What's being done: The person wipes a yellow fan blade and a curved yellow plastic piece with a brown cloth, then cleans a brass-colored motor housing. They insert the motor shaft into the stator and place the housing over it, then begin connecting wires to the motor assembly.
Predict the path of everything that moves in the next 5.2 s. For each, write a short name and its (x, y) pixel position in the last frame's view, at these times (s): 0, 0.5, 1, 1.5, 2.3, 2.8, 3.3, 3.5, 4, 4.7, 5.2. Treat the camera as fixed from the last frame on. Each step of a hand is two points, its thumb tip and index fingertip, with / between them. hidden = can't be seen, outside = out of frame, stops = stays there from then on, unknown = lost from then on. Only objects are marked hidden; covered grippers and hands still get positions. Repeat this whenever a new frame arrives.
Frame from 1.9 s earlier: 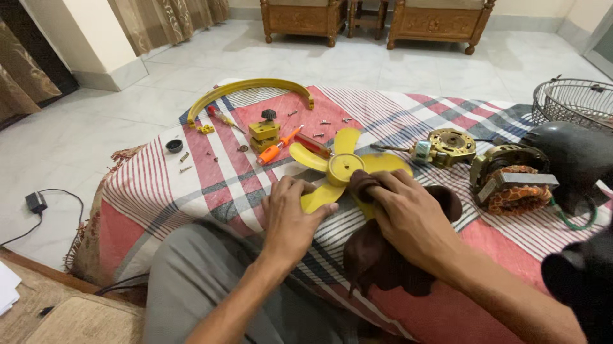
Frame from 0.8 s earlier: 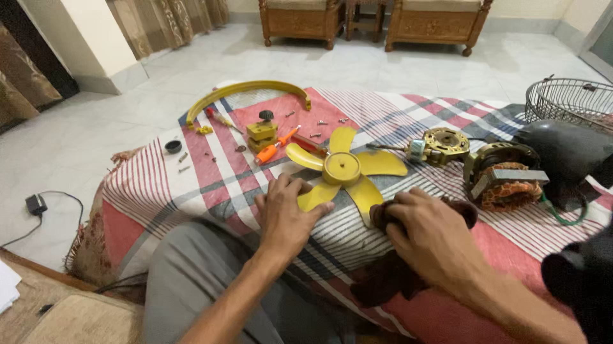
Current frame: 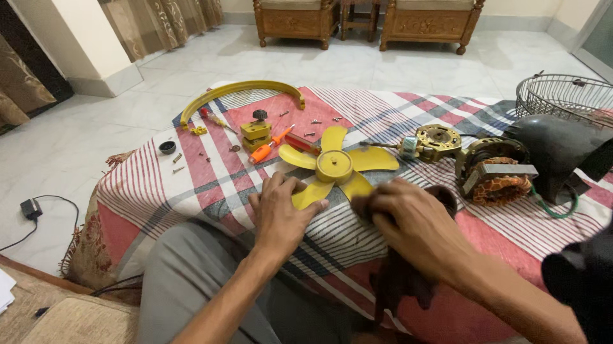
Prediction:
yellow fan blade: (334, 164) (335, 166) (331, 161) (323, 167) (330, 163) (327, 161) (319, 166) (326, 161) stops
brown cloth: (397, 263) (393, 258) (383, 240) (379, 224) (386, 219) (382, 223) (377, 212) (382, 210) (385, 218) stops
right hand: (377, 220)/(373, 212) (363, 200)/(362, 195) (352, 173)/(343, 165) (334, 171)/(326, 165) (368, 176)/(352, 174) (357, 164)/(347, 159) (342, 163)/(325, 155) (374, 147)/(355, 137) (371, 167)/(361, 151) (370, 168)/(356, 152) (383, 166)/(382, 162)

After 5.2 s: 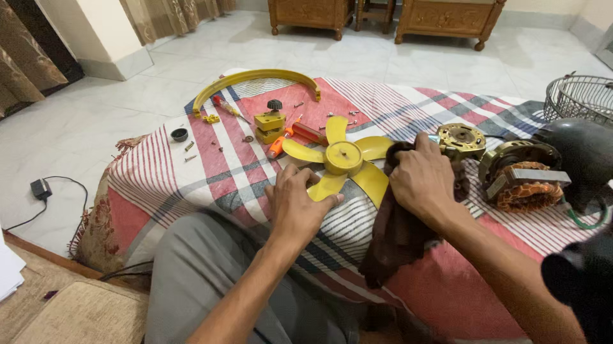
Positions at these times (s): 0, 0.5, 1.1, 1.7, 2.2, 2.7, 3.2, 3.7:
yellow fan blade: (343, 157) (342, 156) (345, 154) (339, 160) (347, 162) (309, 127) (197, 137) (207, 140)
brown cloth: (398, 220) (401, 211) (407, 203) (405, 209) (444, 177) (468, 164) (471, 163) (483, 160)
left hand: (342, 199)/(316, 183) (340, 199)/(315, 184) (310, 211)/(295, 190) (314, 178)/(299, 162) (359, 160)/(332, 136) (307, 151)/(290, 129) (203, 153)/(192, 136) (201, 100)/(187, 104)
right hand: (400, 166)/(399, 161) (393, 165)/(377, 154) (344, 214)/(330, 202) (427, 159)/(413, 139) (477, 135)/(474, 114) (520, 115)/(523, 92) (531, 113)/(536, 91) (547, 103)/(552, 74)

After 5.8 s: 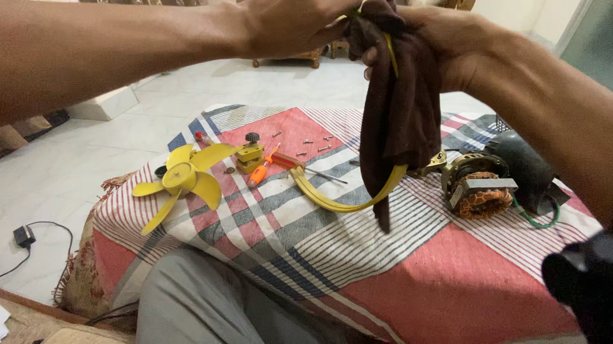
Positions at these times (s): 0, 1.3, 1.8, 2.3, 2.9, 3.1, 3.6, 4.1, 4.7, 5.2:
brown cloth: (400, 105) (414, 110) (405, 144) (395, 184) (392, 174) (380, 181) (403, 201) (412, 232) (420, 235) (440, 247)
curved yellow plastic piece: (388, 186) (413, 188) (330, 24) (334, 50) (336, 67) (318, 44) (203, 17) (234, 93) (242, 104) (242, 104)
brass motor housing: (436, 161) (436, 161) (436, 161) (436, 161) (436, 161) (436, 161) (436, 161) (436, 161) (436, 161) (444, 144)
left hand: (346, 25)/(343, 9) (349, 11)/(356, 7) (287, 64)/(270, 85) (267, 113)/(258, 125) (265, 139)/(257, 150) (241, 115)/(233, 136) (158, 80)/(155, 87) (201, 112)/(196, 119) (305, 119)/(292, 115) (422, 172)/(402, 156)
right hand: outside/(361, 24) outside/(359, 33) (424, 56)/(382, 76) (423, 87)/(394, 100) (436, 100)/(402, 108) (446, 112)/(422, 109) (460, 147)/(433, 144) (461, 180)/(435, 177) (472, 182)/(445, 180) (502, 206)/(468, 199)

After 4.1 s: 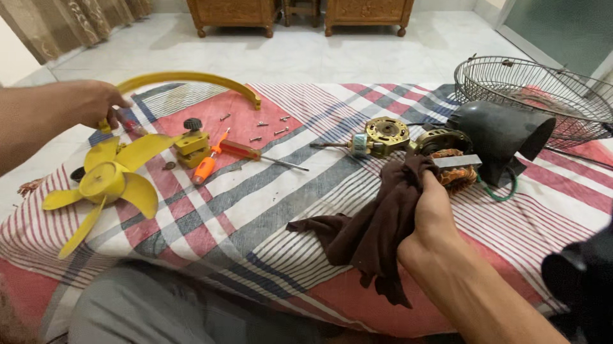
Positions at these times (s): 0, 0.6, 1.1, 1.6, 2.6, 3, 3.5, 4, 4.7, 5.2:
brown cloth: (378, 225) (387, 227) (407, 239) (414, 238) (334, 237) (337, 237) (330, 239) (329, 232) (363, 220) (361, 220)
curved yellow plastic piece: (172, 77) (179, 91) stops
brass motor housing: (387, 134) (387, 134) (403, 130) (388, 95) (284, 197) (283, 198) (280, 198) (279, 197) (298, 198) (299, 195)
left hand: (134, 103)/(129, 111) (255, 105)/(240, 101) (384, 155)/(363, 138) (375, 129)/(352, 90) (310, 225)/(293, 178) (310, 224)/(291, 179) (308, 225)/(291, 177) (307, 224)/(292, 176) (313, 225)/(291, 179) (312, 226)/(289, 178)
right hand: (424, 165)/(398, 164) (436, 167)/(409, 166) (466, 191)/(432, 186) (468, 179)/(436, 177) (327, 202)/(318, 191) (320, 176)/(318, 164) (314, 202)/(317, 192) (314, 209)/(311, 191) (346, 167)/(336, 163) (345, 176)/(339, 170)

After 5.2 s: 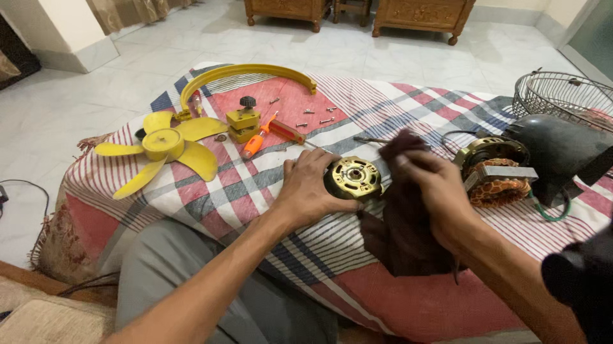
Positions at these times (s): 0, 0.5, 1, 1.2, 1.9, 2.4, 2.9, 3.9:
brown cloth: (404, 215) (392, 224) (386, 227) (380, 232) (382, 210) (419, 221) (343, 223) (327, 220)
brass motor housing: (353, 178) (350, 178) (340, 189) (342, 169) (345, 178) (352, 173) (346, 161) (375, 173)
left hand: (356, 212)/(338, 165) (355, 210)/(339, 164) (353, 213)/(317, 135) (349, 216)/(316, 137) (351, 212)/(326, 147) (438, 223)/(410, 144) (332, 168)/(322, 161) (341, 161)/(365, 141)
right hand: (396, 169)/(388, 164) (387, 183)/(385, 175) (351, 176)/(344, 165) (353, 202)/(341, 197) (376, 175)/(375, 163) (432, 174)/(406, 160) (354, 112)/(314, 136) (371, 162)/(388, 148)

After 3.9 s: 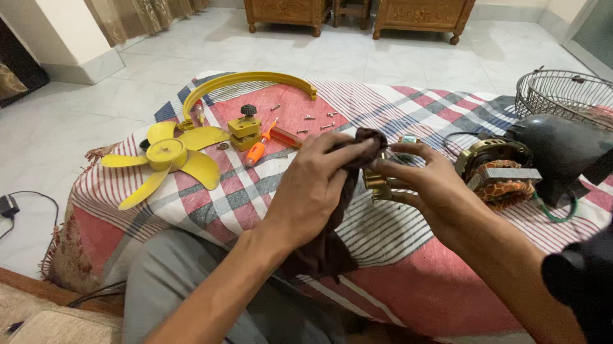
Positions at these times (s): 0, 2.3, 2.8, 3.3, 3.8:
brown cloth: (330, 225) hidden (370, 116) (377, 146) (390, 106)
brass motor housing: (378, 176) (407, 192) (405, 190) (408, 193) (419, 190)
right hand: (374, 165)/(391, 150) (374, 222)/(404, 158) (373, 219)/(403, 166) (374, 218)/(409, 170) (459, 185)/(555, 184)

